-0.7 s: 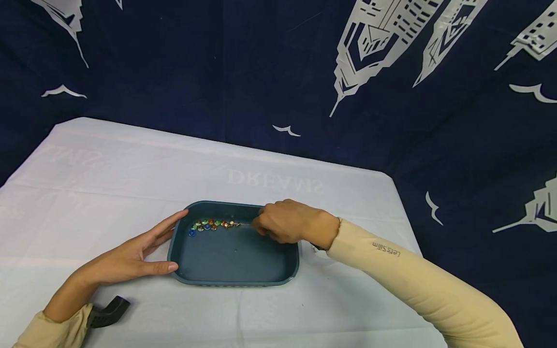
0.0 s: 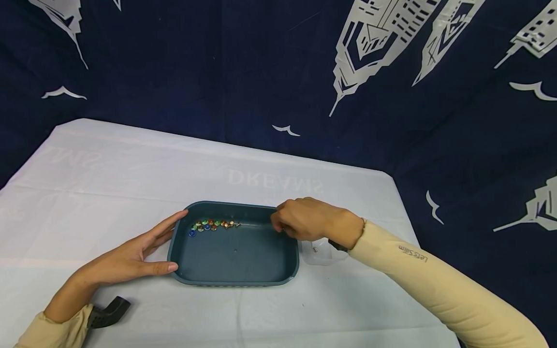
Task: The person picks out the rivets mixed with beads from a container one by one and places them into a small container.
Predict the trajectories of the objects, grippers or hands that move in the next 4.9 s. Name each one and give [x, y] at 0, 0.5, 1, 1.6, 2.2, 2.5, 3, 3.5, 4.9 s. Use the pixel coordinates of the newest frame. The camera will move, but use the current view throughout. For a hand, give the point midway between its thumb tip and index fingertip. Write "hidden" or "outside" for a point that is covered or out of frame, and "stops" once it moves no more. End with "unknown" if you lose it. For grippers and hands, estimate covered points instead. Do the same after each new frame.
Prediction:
small metal rivet: hidden hidden hidden hidden [309, 230] [313, 231] [316, 232] [317, 233] [314, 244]
right hand: [290, 230] [300, 232] [306, 232] [314, 231] [320, 230] stops

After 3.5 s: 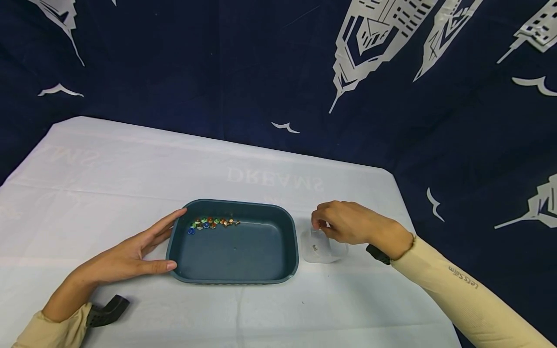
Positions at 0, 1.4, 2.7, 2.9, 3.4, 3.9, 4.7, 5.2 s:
small metal rivet: [317, 231] [314, 243] [314, 243] [314, 243] [314, 243] [314, 243] [314, 243] hidden
right hand: [328, 231] [324, 230] [313, 224] [310, 223] [304, 222] [298, 221] [279, 225] [265, 225]

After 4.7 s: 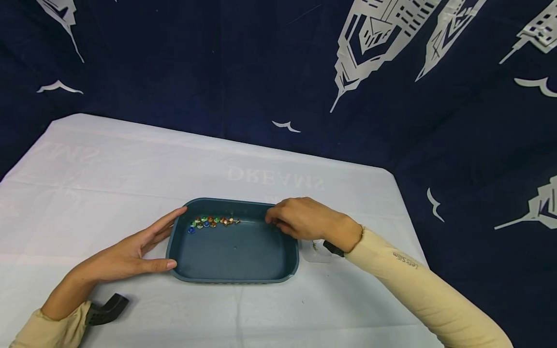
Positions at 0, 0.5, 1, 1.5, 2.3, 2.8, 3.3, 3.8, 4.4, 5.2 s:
right hand: [279, 224] [265, 225] [252, 226] [241, 224] [241, 227] [248, 230] [249, 232] [250, 236] [254, 237] [273, 232]

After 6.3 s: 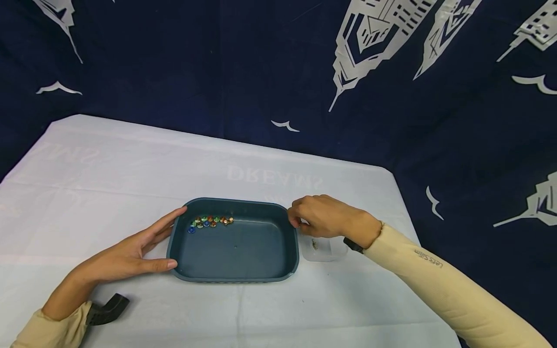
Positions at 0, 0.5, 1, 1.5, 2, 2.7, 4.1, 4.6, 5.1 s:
small metal rivet: hidden hidden [314, 230] [321, 232] [325, 240] hidden hidden hidden hidden
right hand: [307, 229] [318, 229] [327, 229] [334, 232] [337, 240] [333, 236] [283, 229] [268, 228] [253, 227]

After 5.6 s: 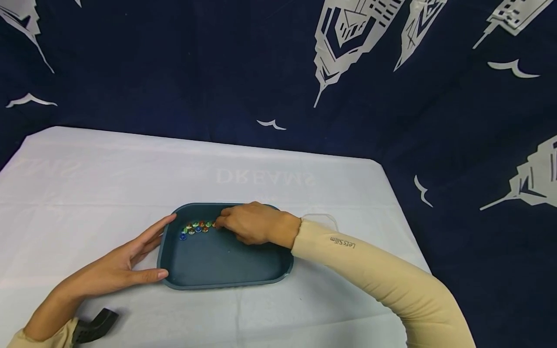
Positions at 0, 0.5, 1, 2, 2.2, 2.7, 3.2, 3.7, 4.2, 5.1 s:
right hand: [230, 230] [226, 231] [226, 234] [237, 240] [237, 241] [238, 239] [245, 235] [249, 235] [261, 235] [285, 228]

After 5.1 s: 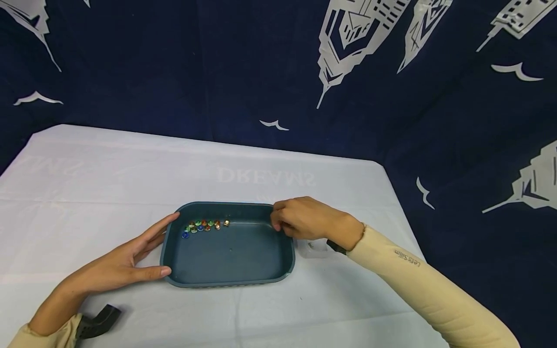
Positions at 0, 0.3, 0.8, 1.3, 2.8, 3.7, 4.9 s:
small metal rivet: hidden hidden hidden [308, 229] [316, 233] [318, 242] hidden
right hand: [287, 228] [296, 226] [309, 224] [318, 227] [329, 229] [326, 226] [318, 223]

